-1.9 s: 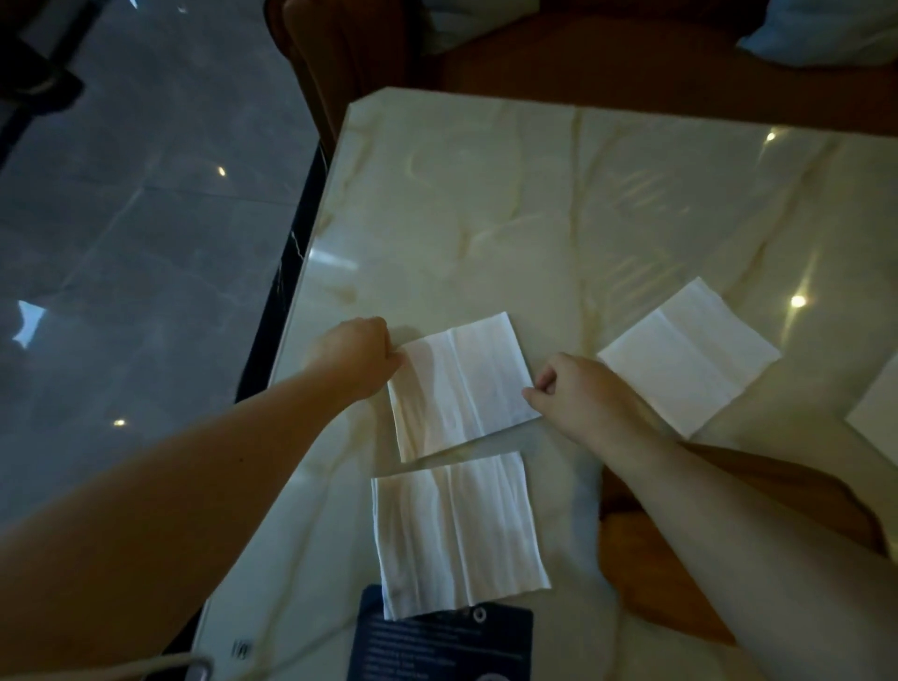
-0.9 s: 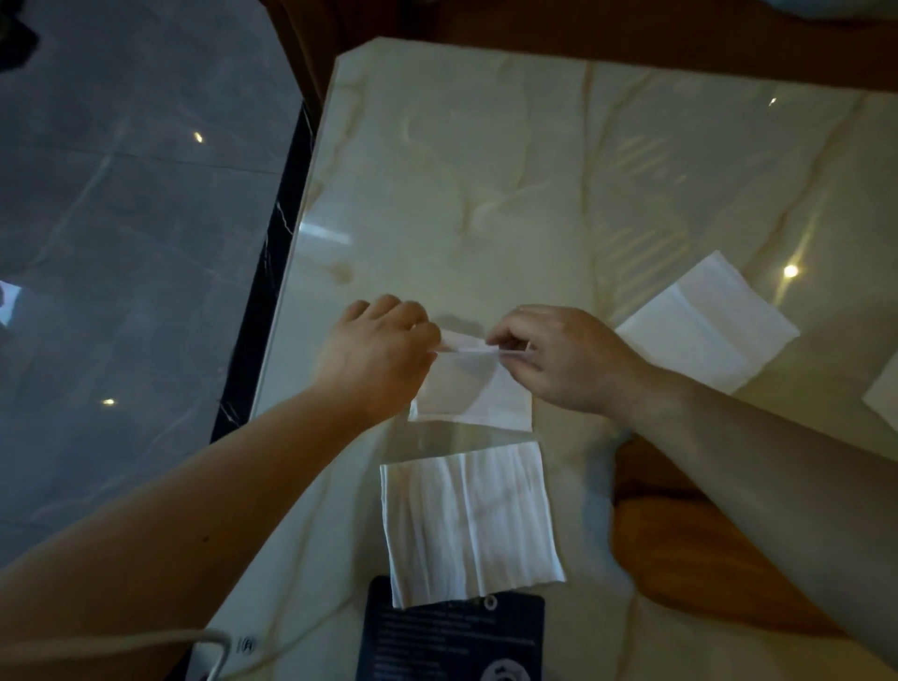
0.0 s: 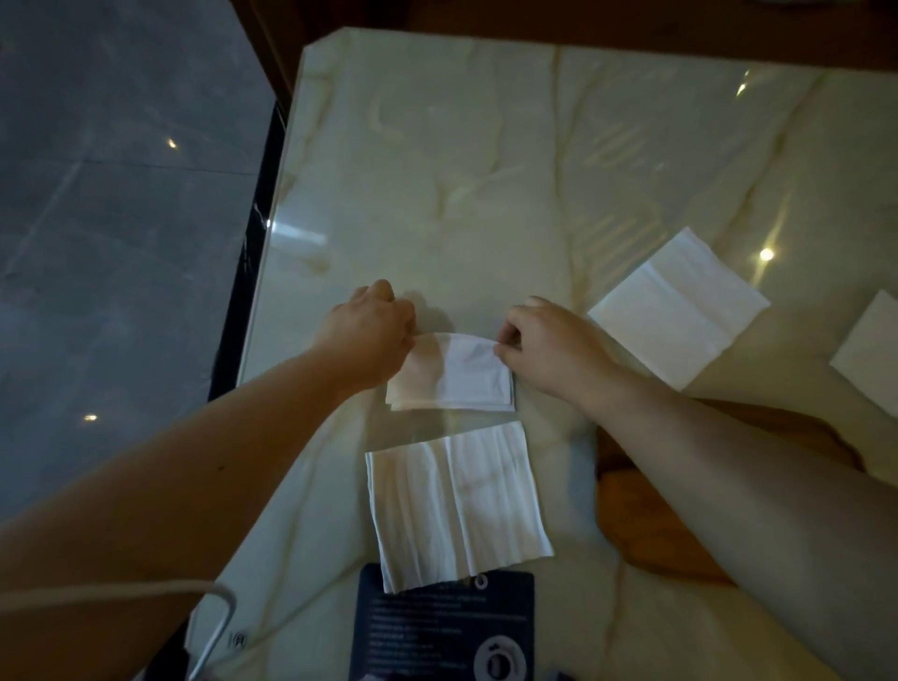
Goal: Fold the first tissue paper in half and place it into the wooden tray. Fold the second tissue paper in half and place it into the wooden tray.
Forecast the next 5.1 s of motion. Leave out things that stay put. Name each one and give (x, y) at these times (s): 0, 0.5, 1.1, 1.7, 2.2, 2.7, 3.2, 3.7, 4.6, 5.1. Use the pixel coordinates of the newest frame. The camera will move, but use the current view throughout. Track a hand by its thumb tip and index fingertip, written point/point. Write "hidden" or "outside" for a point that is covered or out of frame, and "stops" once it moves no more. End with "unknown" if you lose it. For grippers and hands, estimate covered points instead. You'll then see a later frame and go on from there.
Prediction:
white tissue paper: (452, 374) (504, 397) (723, 515) (768, 509) (747, 509) stops
white tissue paper: (456, 506) (456, 506) (456, 506) (456, 506) (456, 506) (456, 506) (451, 514) (465, 502) (467, 540) (458, 534)
left hand: (414, 332)/(409, 320) (450, 354)/(452, 344) (654, 450)/(658, 453) (696, 451)/(704, 453) (578, 431)/(564, 403) (400, 457)/(386, 423) (375, 461)/(360, 470) (422, 520)/(410, 512) (426, 570)/(410, 539) (426, 484)/(427, 473)
right hand: (496, 345)/(504, 343) (567, 379)/(572, 365) (757, 474)/(769, 485) (798, 473)/(810, 471) (700, 469)/(710, 457) (543, 528)/(560, 519) (532, 539)/(542, 549) (523, 448)/(532, 455) (500, 589)/(517, 575) (501, 503)/(509, 504)

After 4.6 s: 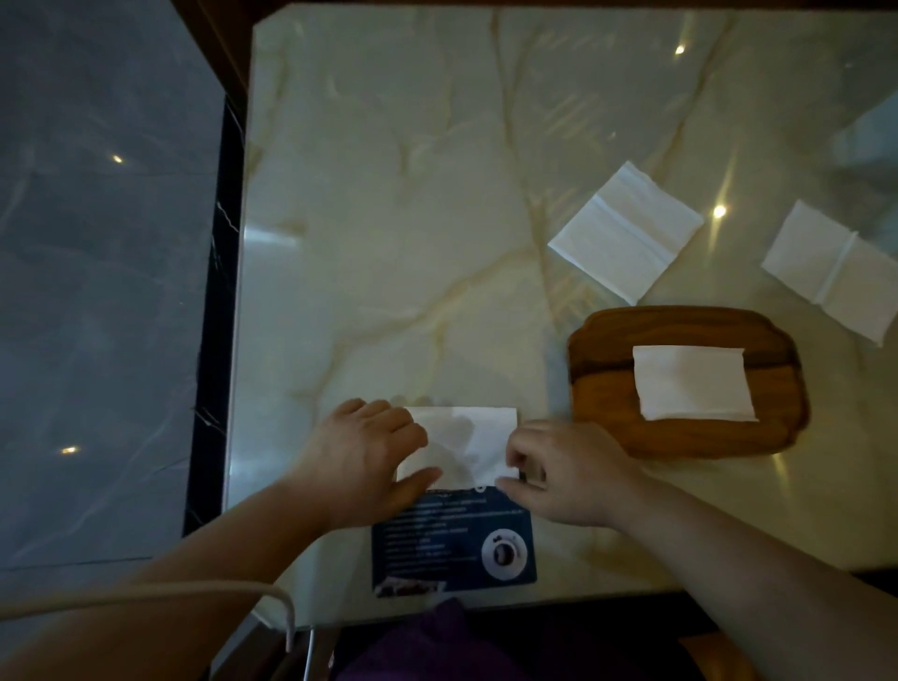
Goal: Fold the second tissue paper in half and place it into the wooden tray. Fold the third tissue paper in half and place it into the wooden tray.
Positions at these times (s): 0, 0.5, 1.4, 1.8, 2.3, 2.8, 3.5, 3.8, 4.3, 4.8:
white tissue paper: (463, 447) (456, 449) (612, 409) (671, 385) (669, 385) (673, 398) stops
white tissue paper: (626, 232) (626, 232) (626, 232) (626, 232) (626, 232) (630, 234) (628, 235) (637, 247) (634, 263) (618, 275)
left hand: (430, 471)/(412, 452) (421, 406)/(421, 400) (571, 396)/(565, 382) (649, 351)/(653, 350) (661, 341)/(658, 329) (586, 230)/(567, 219) (607, 264)/(585, 276) (618, 224)/(609, 157) (632, 282)/(604, 266) (595, 238)/(590, 235)
right hand: (496, 475)/(510, 466) (490, 414)/(497, 415) (669, 378)/(675, 345) (743, 364)/(748, 336) (756, 355)/(757, 337) (715, 220)/(726, 210) (687, 173)/(687, 173) (689, 190)/(687, 191) (693, 263)/(696, 259) (662, 240)/(671, 237)

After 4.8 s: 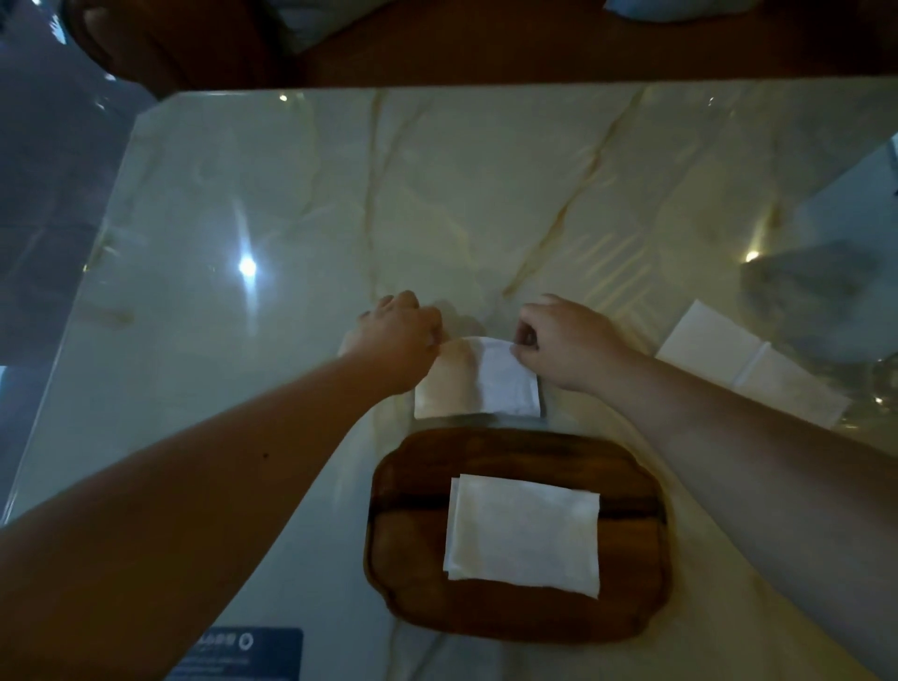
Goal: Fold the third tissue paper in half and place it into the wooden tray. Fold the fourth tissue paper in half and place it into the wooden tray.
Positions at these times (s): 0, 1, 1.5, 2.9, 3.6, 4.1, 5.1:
white tissue paper: (477, 378) (524, 531) stops
white tissue paper: (751, 366) (751, 366) (751, 366) (709, 397) (694, 393) (667, 394) (603, 466)
left hand: (437, 340)/(437, 334) (471, 482)/(478, 476) (522, 413)/(520, 408) (670, 433)/(641, 437) (641, 347)/(647, 333) (638, 345)/(634, 321) (550, 402)/(558, 404)
right hand: (512, 346)/(521, 343) (573, 504)/(578, 500) (671, 463)/(688, 450) (770, 374)/(775, 369) (733, 388)/(738, 365) (740, 400)/(752, 394) (668, 425)/(675, 427)

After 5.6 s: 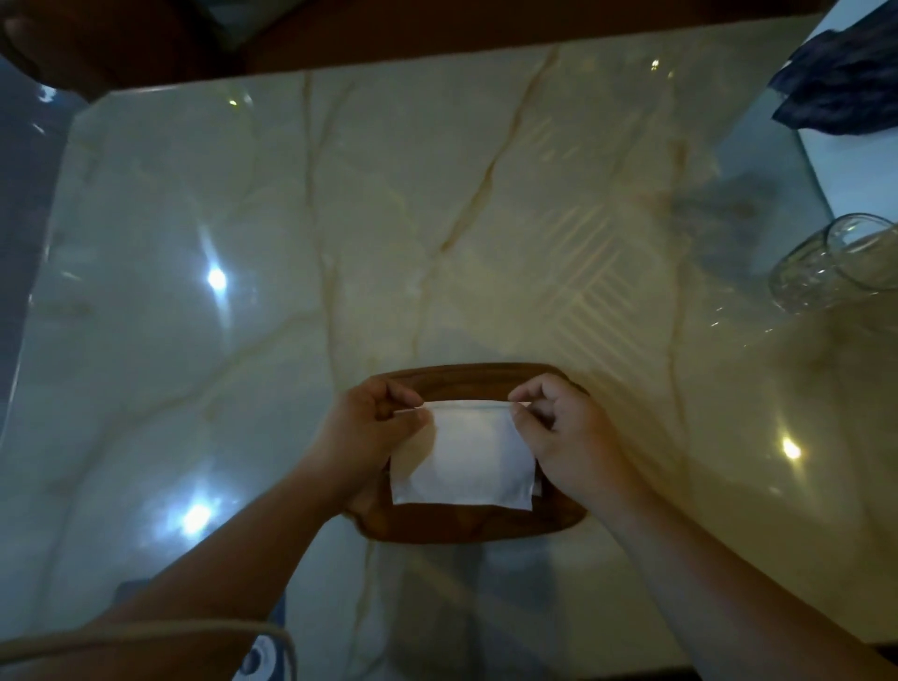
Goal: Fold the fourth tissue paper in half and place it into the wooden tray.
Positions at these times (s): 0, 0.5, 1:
right hand: (512, 405)/(511, 406) (513, 426)/(512, 395) (525, 423)/(529, 389)

